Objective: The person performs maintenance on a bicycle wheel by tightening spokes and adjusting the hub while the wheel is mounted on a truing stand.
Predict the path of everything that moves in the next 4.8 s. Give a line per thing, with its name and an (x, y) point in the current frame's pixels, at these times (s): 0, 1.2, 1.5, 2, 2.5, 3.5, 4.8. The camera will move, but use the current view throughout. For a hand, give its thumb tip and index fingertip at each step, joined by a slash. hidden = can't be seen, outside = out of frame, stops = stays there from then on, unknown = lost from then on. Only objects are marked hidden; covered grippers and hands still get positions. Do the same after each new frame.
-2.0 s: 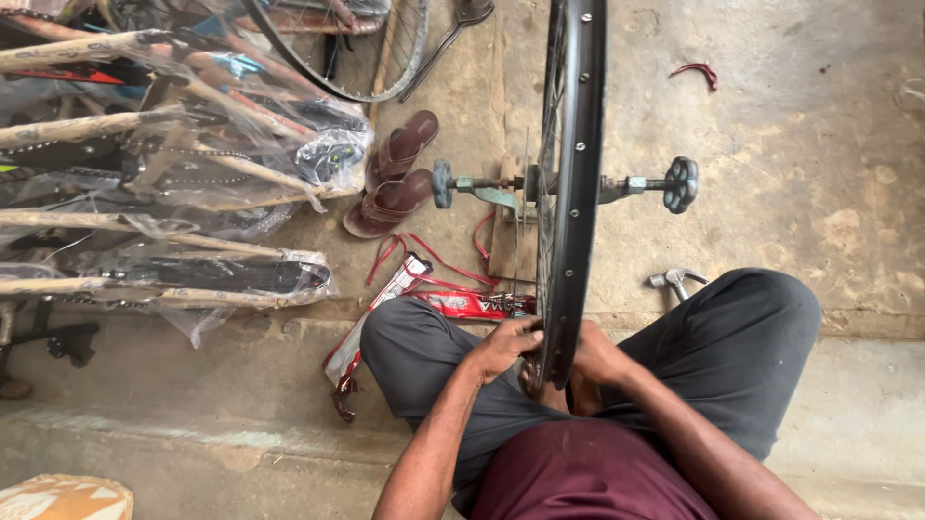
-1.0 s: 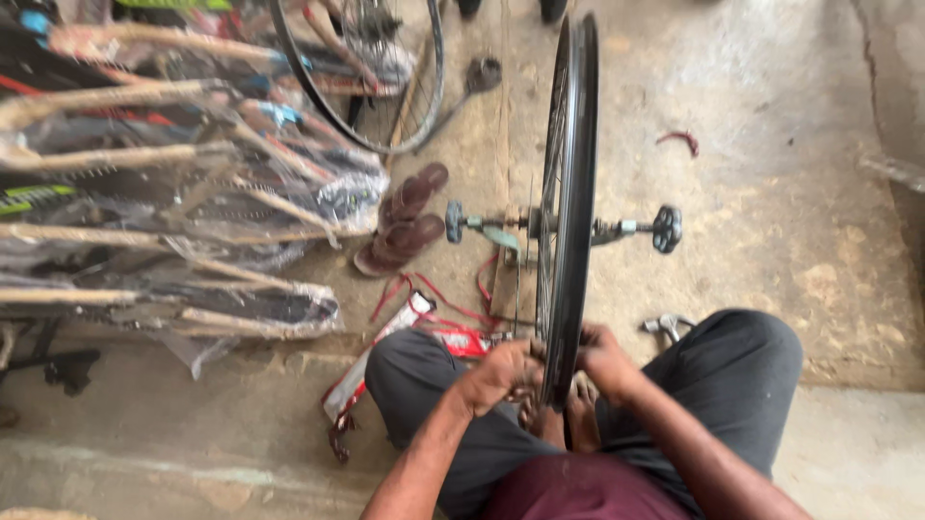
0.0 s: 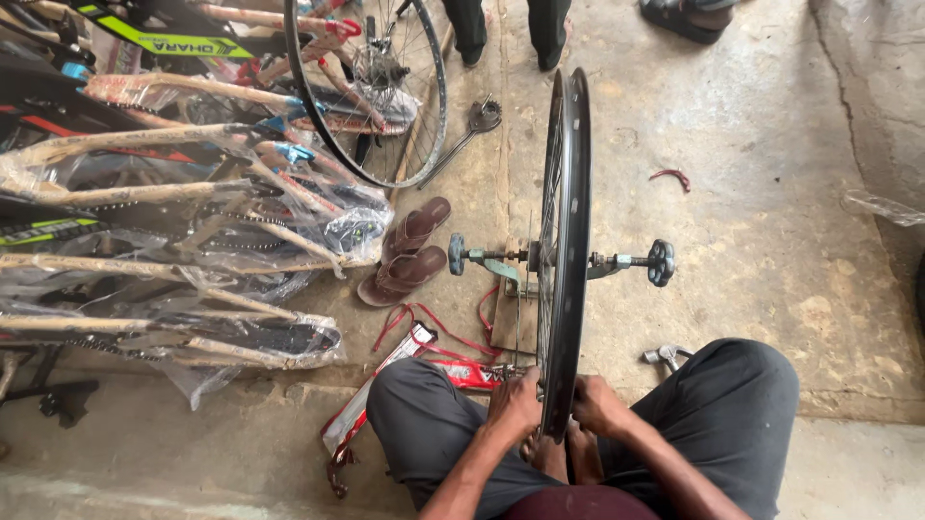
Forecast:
black bicycle wheel with disc rotor: (565, 254) (570, 250) (575, 253) (562, 253) (542, 259) (541, 265) (557, 248)
round silver spoke wrench: hidden hidden hidden (606, 330) (601, 333) (577, 354) hidden
left hand: (547, 397)/(536, 383) (545, 379)/(531, 357) (520, 206)/(529, 165) (519, 362)/(541, 356) (520, 321)/(510, 311) (516, 307)/(510, 305) (524, 306)/(513, 305)
right hand: (571, 399)/(565, 399) (550, 394)/(550, 391) (563, 392)/(560, 404) (605, 342)/(610, 311) (608, 336)/(607, 319) (581, 357)/(579, 341) (545, 429)/(536, 379)

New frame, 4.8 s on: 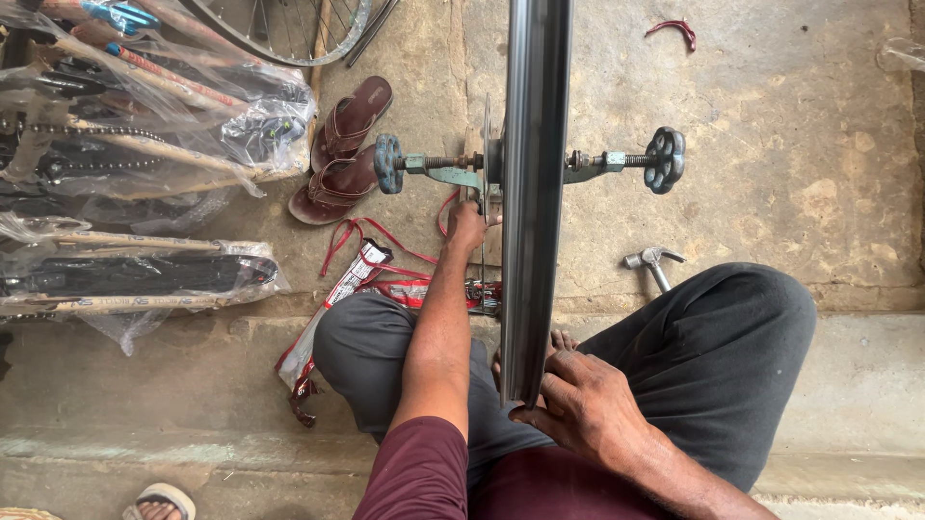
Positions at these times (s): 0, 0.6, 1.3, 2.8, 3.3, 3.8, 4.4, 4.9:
black bicycle wheel with disc rotor: (533, 170) (539, 171) (536, 181) (525, 184) (565, 213) (562, 244) (574, 231) (573, 202)
round silver spoke wrench: hidden hidden (560, 372) hidden hidden (583, 284) hidden hidden
left hand: (498, 217)/(485, 216) (494, 218)/(483, 216) (494, 219)/(480, 216) (518, 349)/(523, 344) (531, 410)/(521, 397) (567, 324)/(540, 325) (582, 260)/(540, 182) (514, 227)/(531, 161)
right hand: (515, 424)/(503, 367) (525, 409)/(508, 370) (537, 414)/(556, 383) (536, 355)/(532, 345) (548, 402)/(539, 382) (583, 285)/(541, 250) (571, 252)/(571, 193) (584, 203)/(595, 195)

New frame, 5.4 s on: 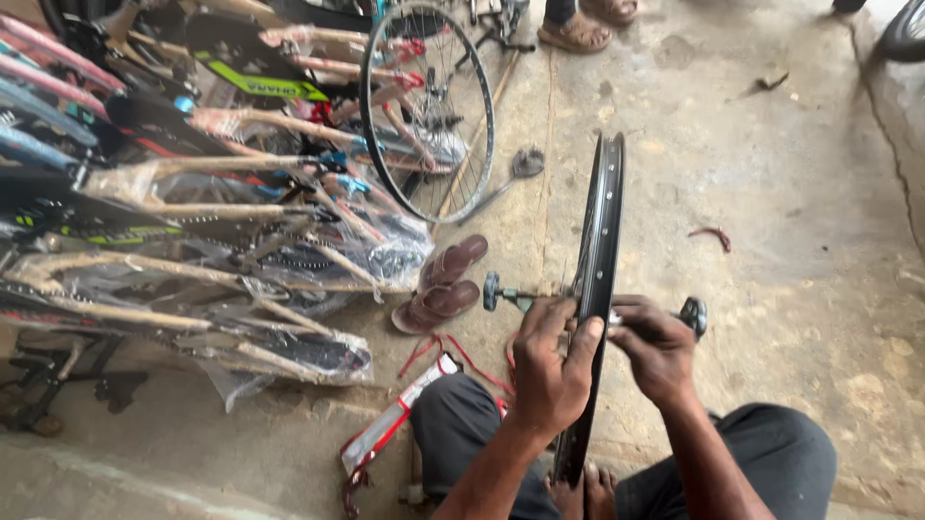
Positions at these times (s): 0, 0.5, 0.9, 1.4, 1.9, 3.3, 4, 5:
left hand: (594, 315)/(585, 298) (585, 293)/(575, 263) (585, 294)/(578, 265) (580, 241)/(590, 241) (587, 299)/(582, 281) (585, 273)/(571, 244) (587, 278)/(578, 251) (585, 279)/(573, 245)
right hand: (611, 317)/(607, 303) (603, 306)/(586, 277) (578, 304)/(596, 291) (594, 269)/(602, 272) (600, 305)/(595, 287) (593, 301)/(597, 280) (580, 278)/(599, 286) (579, 282)/(599, 286)

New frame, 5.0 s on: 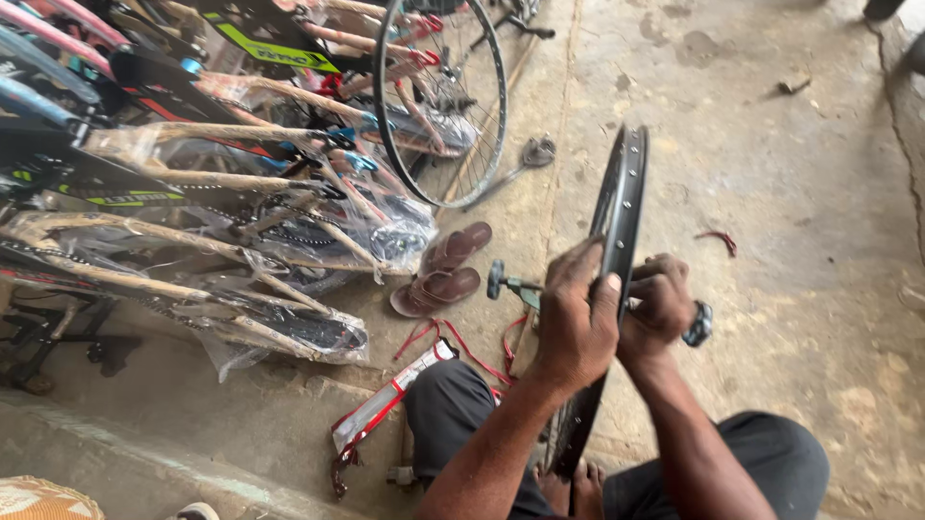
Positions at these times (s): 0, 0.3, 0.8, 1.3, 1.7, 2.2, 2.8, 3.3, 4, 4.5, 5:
round silver spoke wrench: hidden hidden hidden hidden hidden hidden hidden (632, 299) (642, 262) (648, 240) hidden
left hand: (610, 274)/(600, 239) (608, 304)/(596, 265) (610, 300)/(597, 266) (618, 281)/(606, 251) (616, 286)/(604, 251) (613, 287)/(603, 253) (611, 296)/(599, 258) (610, 288)/(598, 253) (614, 277)/(604, 244) (600, 287)/(604, 270) (615, 268)/(604, 237)
right hand: (601, 277)/(621, 282) (610, 258)/(627, 265) (621, 316)/(619, 302) (630, 310)/(623, 286) (610, 304)/(619, 289) (609, 305)/(614, 285) (600, 301)/(607, 287) (599, 305)/(609, 279) (638, 245)/(635, 239) (640, 252)/(641, 248) (622, 285)/(606, 265)

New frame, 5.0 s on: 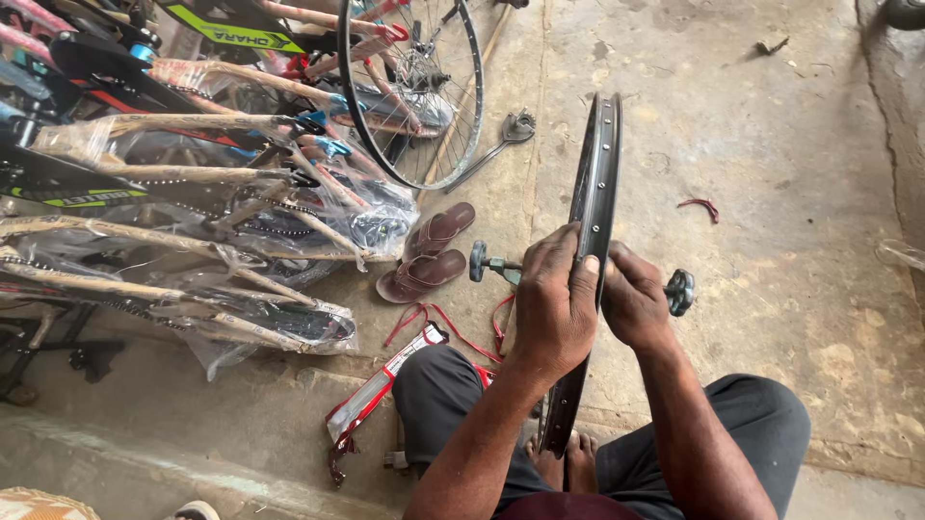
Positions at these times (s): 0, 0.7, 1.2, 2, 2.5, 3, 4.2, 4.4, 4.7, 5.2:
black bicycle wheel with disc rotor: (588, 260) (584, 259) (581, 265) (586, 263) (580, 280) (581, 272) (585, 278) stops
round silver spoke wrench: hidden hidden hidden hidden (624, 276) (634, 341) hidden hidden hidden hidden
left hand: (593, 257)/(582, 225) (585, 260)/(583, 231) (584, 272)/(576, 236) (586, 279)/(581, 243) (601, 190)/(596, 164) (525, 367)/(535, 374) (528, 430)/(534, 411) (536, 433)/(544, 409) (542, 434)/(545, 410) (545, 437)/(543, 413)
right hand: (603, 272)/(587, 251) (608, 290)/(586, 262) (582, 279)/(591, 286) (573, 279)/(593, 290) (633, 296)/(630, 284) (639, 331)/(636, 327) (578, 323)/(578, 331) (578, 322)/(576, 330) (574, 330)/(576, 332) (578, 325)/(575, 337)

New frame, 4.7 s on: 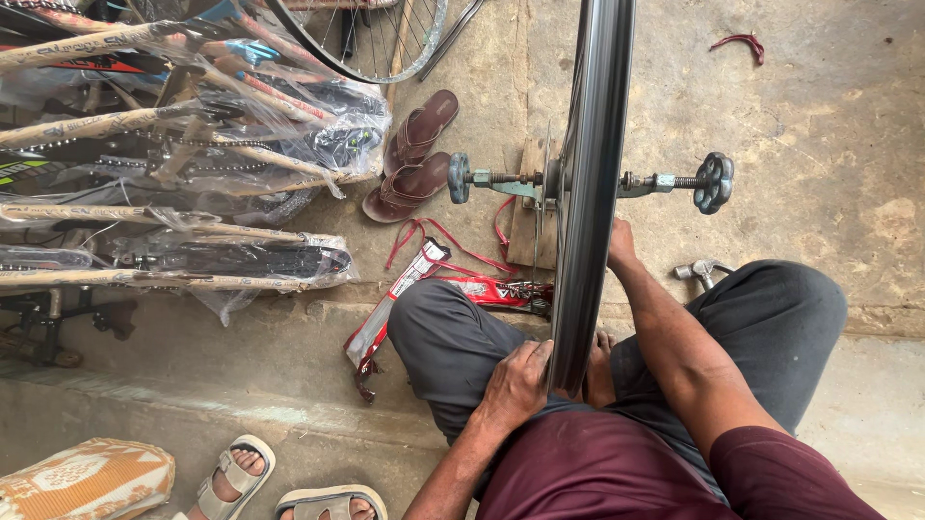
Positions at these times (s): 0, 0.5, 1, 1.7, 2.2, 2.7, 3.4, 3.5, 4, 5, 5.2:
black bicycle wheel with disc rotor: (590, 182) (589, 183) (592, 183) (586, 183) (589, 183) (588, 181) (574, 185) (570, 189) (568, 222) (575, 232) (575, 232)
round silver spoke wrench: hidden hidden hidden hidden hidden hidden (596, 225) (591, 230) (596, 312) hidden hidden
left hand: (547, 364)/(549, 340) (552, 364)/(549, 340) (550, 365)/(552, 347) (549, 365)/(550, 347) (554, 387)/(547, 377) (570, 384)/(559, 363) (547, 380)/(537, 377) (544, 384)/(535, 378) (558, 377)/(549, 358) (574, 255)/(550, 193) (573, 260)/(554, 197)
right hand: (588, 226)/(591, 227) (593, 219)/(590, 232) (592, 218)/(587, 229) (591, 217)/(588, 231) (590, 221)/(590, 231) (587, 222)/(590, 234) (585, 227)/(587, 226) (587, 234)/(584, 228) (595, 321)/(596, 304) (590, 224)/(575, 180) (590, 234)/(562, 180)

